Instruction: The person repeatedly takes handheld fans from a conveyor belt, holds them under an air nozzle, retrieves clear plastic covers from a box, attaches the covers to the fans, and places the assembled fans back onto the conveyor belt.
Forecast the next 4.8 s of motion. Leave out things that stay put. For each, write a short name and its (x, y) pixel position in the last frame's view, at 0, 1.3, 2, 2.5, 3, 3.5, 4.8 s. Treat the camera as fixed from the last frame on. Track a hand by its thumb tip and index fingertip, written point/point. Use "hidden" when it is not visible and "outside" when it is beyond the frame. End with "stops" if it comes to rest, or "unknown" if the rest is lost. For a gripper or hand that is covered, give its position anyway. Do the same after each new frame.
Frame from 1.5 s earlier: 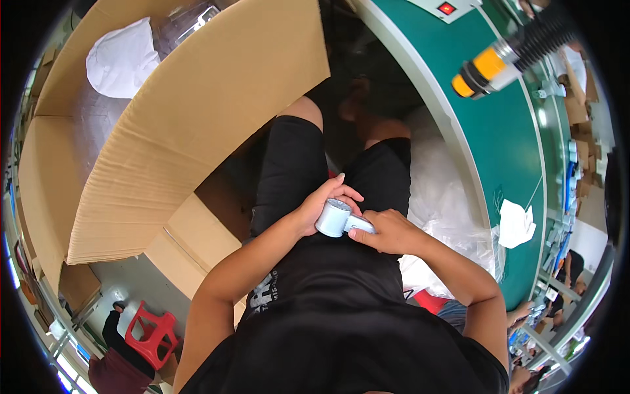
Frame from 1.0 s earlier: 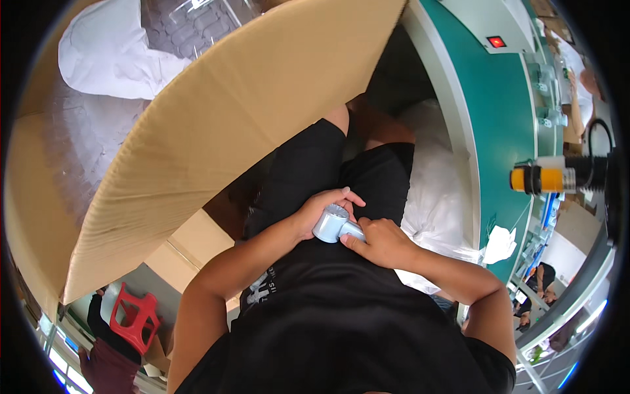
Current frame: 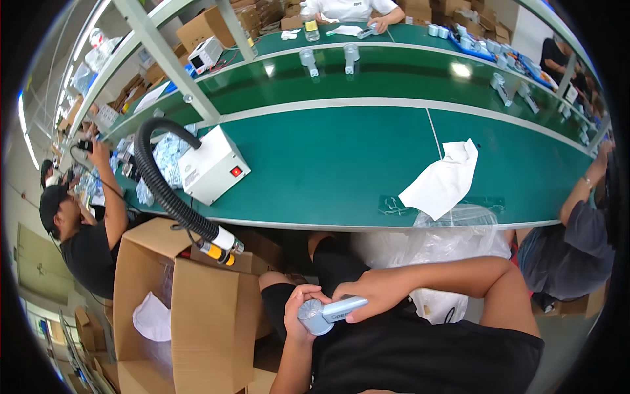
light blue handheld fan: hidden hidden (322, 51) (447, 57) (360, 225) (250, 248) (330, 297)
clear plastic cover: hidden hidden hidden (140, 368) (263, 250) (266, 315) (298, 300)
left hand: (296, 293)/(317, 289) outside (157, 356)/(153, 355) (139, 365)/(140, 371) (278, 246)/(261, 228) (269, 310)/(257, 296) (274, 299)/(301, 279)
right hand: (349, 314)/(339, 299) (355, 70)/(357, 61) (322, 53)/(318, 56) (459, 78)/(455, 65) (370, 267)/(363, 239) (248, 265)/(253, 256) (335, 318)/(323, 294)

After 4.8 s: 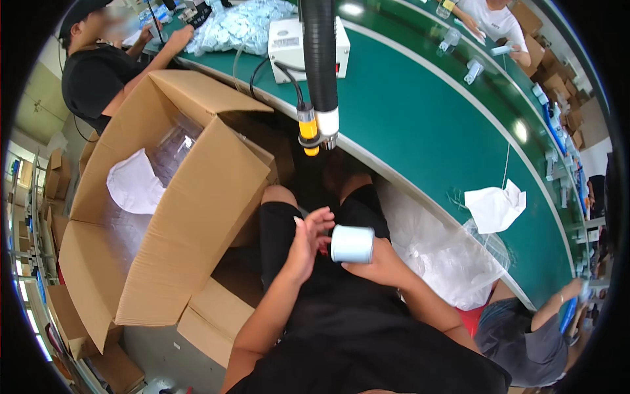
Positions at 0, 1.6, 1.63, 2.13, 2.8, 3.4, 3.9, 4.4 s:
light blue handheld fan: (353, 245) (324, 268) (324, 267) (332, 277) (473, 125) hidden hidden hidden
left hand: (296, 217)/(329, 210) (304, 240)/(321, 248) (302, 240)/(319, 250) (307, 239)/(323, 259) (264, 251)/(288, 251) (109, 223)/(129, 223) (116, 224)/(107, 222) (88, 212)/(91, 208)
right hand: (347, 269)/(347, 238) (331, 274)/(330, 265) (337, 271)/(332, 261) (369, 275)/(347, 270) (492, 148)/(481, 123) (461, 47)/(463, 39) unknown

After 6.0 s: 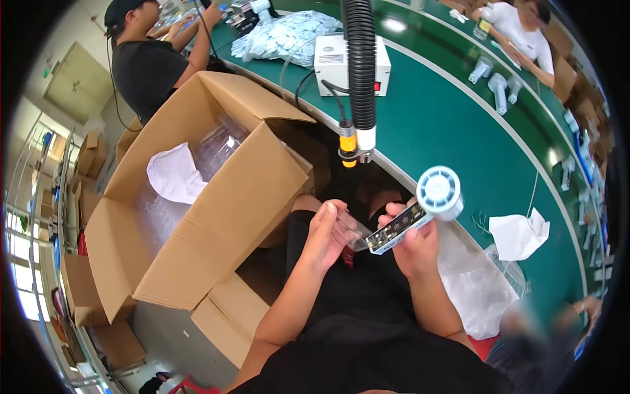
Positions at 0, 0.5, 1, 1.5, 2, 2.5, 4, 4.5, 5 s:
light blue handheld fan: (418, 211) (394, 219) (366, 265) (346, 283) (341, 273) (350, 280) hidden hidden hidden
left hand: (329, 203)/(345, 207) (340, 216)/(374, 225) (346, 230)/(370, 246) (343, 255)/(360, 269) (335, 249)/(351, 257) (324, 245)/(342, 263) (189, 237)/(215, 228) (139, 210)/(136, 211) (121, 208)/(120, 205)
right hand: (410, 231)/(404, 200) (373, 248)/(377, 201) (370, 275)/(377, 281) (345, 286)/(361, 288) (341, 275)/(354, 279) (389, 273)/(363, 269) (492, 81)/(494, 81) unknown

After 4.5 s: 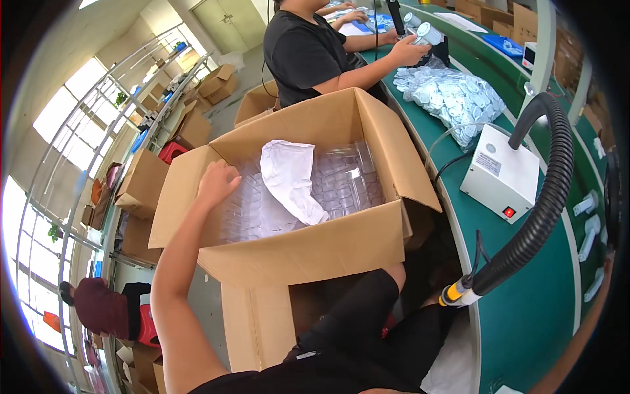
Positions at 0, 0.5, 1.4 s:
clear plastic cover: hidden (220, 171) (401, 305)
left hand: (238, 178)/(234, 176) (222, 165)/(222, 161) (403, 307)/(412, 280)

